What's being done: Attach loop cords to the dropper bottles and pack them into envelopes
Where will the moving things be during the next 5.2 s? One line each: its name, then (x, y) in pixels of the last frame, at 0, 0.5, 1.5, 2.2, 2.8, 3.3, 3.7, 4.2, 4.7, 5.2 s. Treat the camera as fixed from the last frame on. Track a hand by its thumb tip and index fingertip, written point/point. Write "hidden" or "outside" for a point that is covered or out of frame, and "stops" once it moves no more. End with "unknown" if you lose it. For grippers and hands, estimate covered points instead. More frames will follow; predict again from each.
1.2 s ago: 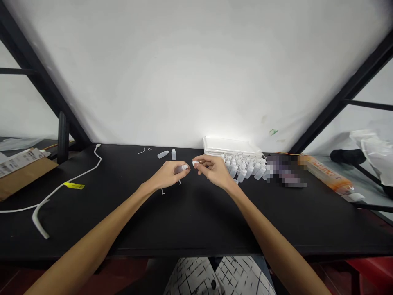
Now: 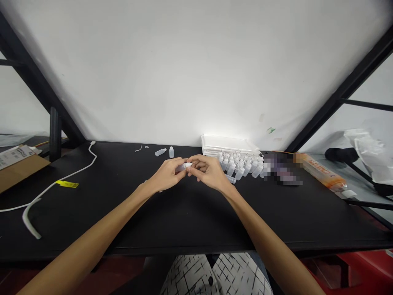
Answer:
small translucent dropper bottle: (184, 166) (186, 171) (182, 168) (184, 170) (184, 170) (177, 160) (181, 163) (183, 168) stops
white bottle cap: (189, 165) (190, 169) (187, 166) (188, 168) (182, 161) (178, 154) hidden hidden hidden hidden
left hand: (188, 170)/(189, 174) (190, 173)/(193, 172) (187, 170)/(187, 172) (190, 172)/(185, 176) (195, 172)/(191, 175) (190, 158)/(182, 164) (191, 160)/(180, 172) (194, 165)/(183, 178) stops
right hand: (187, 168)/(186, 165) (191, 159)/(197, 176) (188, 167)/(186, 166) (189, 165)/(190, 172) (190, 165)/(194, 174) (184, 172)/(184, 173) (194, 159)/(192, 159) (192, 161)/(191, 162) stops

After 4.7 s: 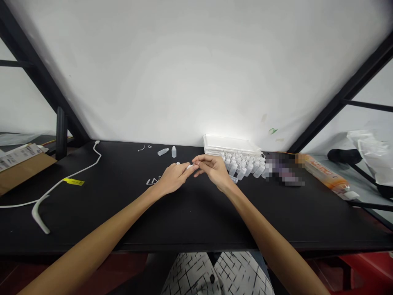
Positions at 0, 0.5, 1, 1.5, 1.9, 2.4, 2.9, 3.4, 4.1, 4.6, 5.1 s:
small translucent dropper bottle: (185, 167) (186, 167) (179, 165) (177, 166) (178, 164) (187, 167) (225, 162) (225, 162) (224, 165) hidden hidden
small translucent dropper bottle: (174, 152) (174, 152) (174, 152) (174, 152) (174, 152) (174, 152) (174, 152) (174, 152) (174, 152) (174, 151) (163, 149)
left hand: (197, 166)/(187, 178) (197, 165)/(187, 178) (197, 168)/(187, 181) (197, 172)/(189, 185) (196, 165)/(189, 184) (189, 154)/(191, 176) (189, 156)/(189, 177) (176, 156)/(170, 166) (173, 156)/(176, 150) (175, 155)/(177, 155) (169, 149)/(166, 146)
right hand: (194, 161)/(193, 163) (195, 161)/(193, 162) (198, 165)/(192, 167) (196, 171)/(193, 173) (194, 169)/(191, 169) (193, 163)/(193, 162) (222, 151)/(220, 153) (232, 154)/(230, 156) (230, 159)/(228, 159) (226, 155)/(223, 155) (163, 184)/(169, 182)

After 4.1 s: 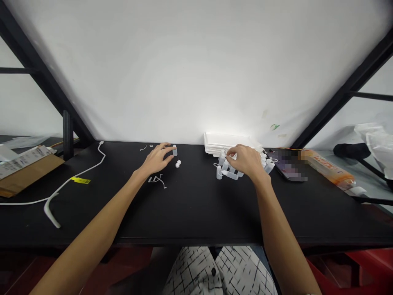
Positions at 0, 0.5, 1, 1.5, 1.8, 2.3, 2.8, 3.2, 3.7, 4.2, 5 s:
small translucent dropper bottle: (175, 150) (174, 150) (162, 148) (167, 148) (178, 150) (188, 159) (187, 160) (188, 162) (188, 162) (189, 162) (186, 164)
white loop cord: (154, 179) (154, 179) (154, 179) (163, 173) (194, 153) (193, 159) (191, 160) (192, 162) stops
left hand: (173, 155)/(177, 149) (175, 154)/(177, 154) (169, 148)/(167, 145) (175, 146)/(172, 142) (180, 148)/(184, 148) (190, 156)/(195, 154) (191, 156)/(196, 155) (191, 158)/(198, 159) (192, 159)/(199, 159) (194, 164)/(196, 168) (190, 167)/(196, 163)
right hand: (230, 156)/(228, 157) (225, 152)/(222, 153) (164, 182)/(170, 181) (168, 173)/(168, 175) (196, 155)/(195, 153) (199, 160)/(192, 159) (194, 159)/(190, 157) (194, 163)/(189, 161) (194, 164)/(190, 161) (196, 162)/(192, 160) (193, 164)/(193, 163)

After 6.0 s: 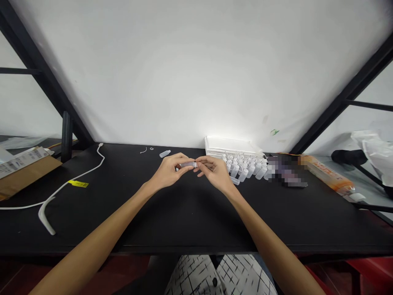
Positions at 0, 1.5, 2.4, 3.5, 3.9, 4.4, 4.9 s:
small translucent dropper bottle: (189, 165) (188, 170) (188, 165) (189, 167) (191, 168) (159, 144) (158, 146)
white loop cord: (195, 165) (194, 170) (194, 165) (195, 166) (195, 167) (187, 164) (179, 160)
left hand: (194, 165)/(196, 162) (194, 171)/(196, 169) (194, 167)/(196, 164) (192, 168)/(198, 165) (191, 167)/(197, 165) (165, 141)/(166, 137) (168, 142)/(164, 148)
right hand: (196, 163)/(195, 163) (192, 170)/(195, 169) (194, 166)/(192, 163) (194, 168)/(194, 165) (195, 168)/(196, 165) (184, 164)/(182, 160) (181, 167)/(179, 167)

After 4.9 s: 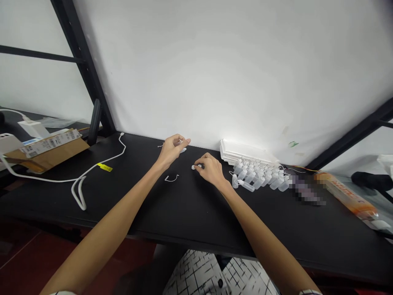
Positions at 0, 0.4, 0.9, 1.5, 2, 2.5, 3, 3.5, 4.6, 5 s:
small translucent dropper bottle: (180, 143) (184, 147) (195, 158) (198, 161) (198, 162) (198, 164) (199, 163) (199, 166) (202, 166) (202, 168)
white bottle cap: (193, 167) (199, 167) (205, 154) (205, 161) (205, 162) (206, 164) (206, 163) (206, 165) stops
left hand: (191, 140)/(185, 145) (195, 149)/(188, 149) (203, 163)/(198, 166) (203, 165)/(201, 168) (203, 164)/(201, 167) (205, 168)/(197, 171) (205, 168)/(197, 171) (205, 172)/(201, 176) stops
right hand: (196, 166)/(194, 165) (195, 164)/(191, 166) (210, 153)/(208, 154) (206, 161)/(207, 161) (206, 163)/(202, 162) (206, 166)/(202, 163) (206, 163)/(203, 163) (206, 165)/(203, 167) (208, 161)/(207, 168) (207, 162)/(209, 174)

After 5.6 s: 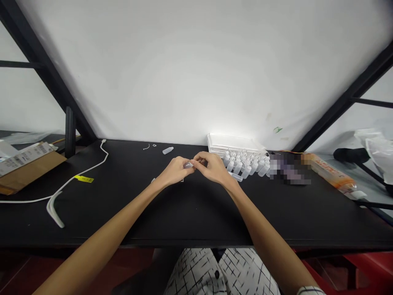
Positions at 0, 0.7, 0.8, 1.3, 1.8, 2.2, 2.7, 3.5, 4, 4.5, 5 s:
small translucent dropper bottle: (189, 165) (189, 166) (188, 164) (186, 154) (186, 157) (186, 159) hidden hidden hidden (190, 160) (221, 156)
white bottle cap: hidden hidden hidden (190, 149) (190, 154) hidden hidden hidden hidden (193, 159) hidden
left hand: (194, 169)/(187, 173) (191, 167)/(196, 168) (192, 167)/(196, 168) (198, 157)/(197, 153) (192, 154)/(194, 154) (190, 157)/(195, 156) (192, 157)/(196, 160) (192, 160)/(194, 165) (192, 166)/(190, 175) (191, 158)/(198, 162) (170, 154)/(170, 155)
right hand: (193, 161)/(194, 165) (193, 159)/(199, 171) (192, 160)/(197, 168) (204, 146)/(198, 158) (202, 147)/(206, 154) (202, 150)/(199, 149) (198, 154)/(194, 154) (197, 159)/(194, 156) (194, 167)/(197, 165) (196, 157)/(196, 159) (226, 150)/(223, 153)

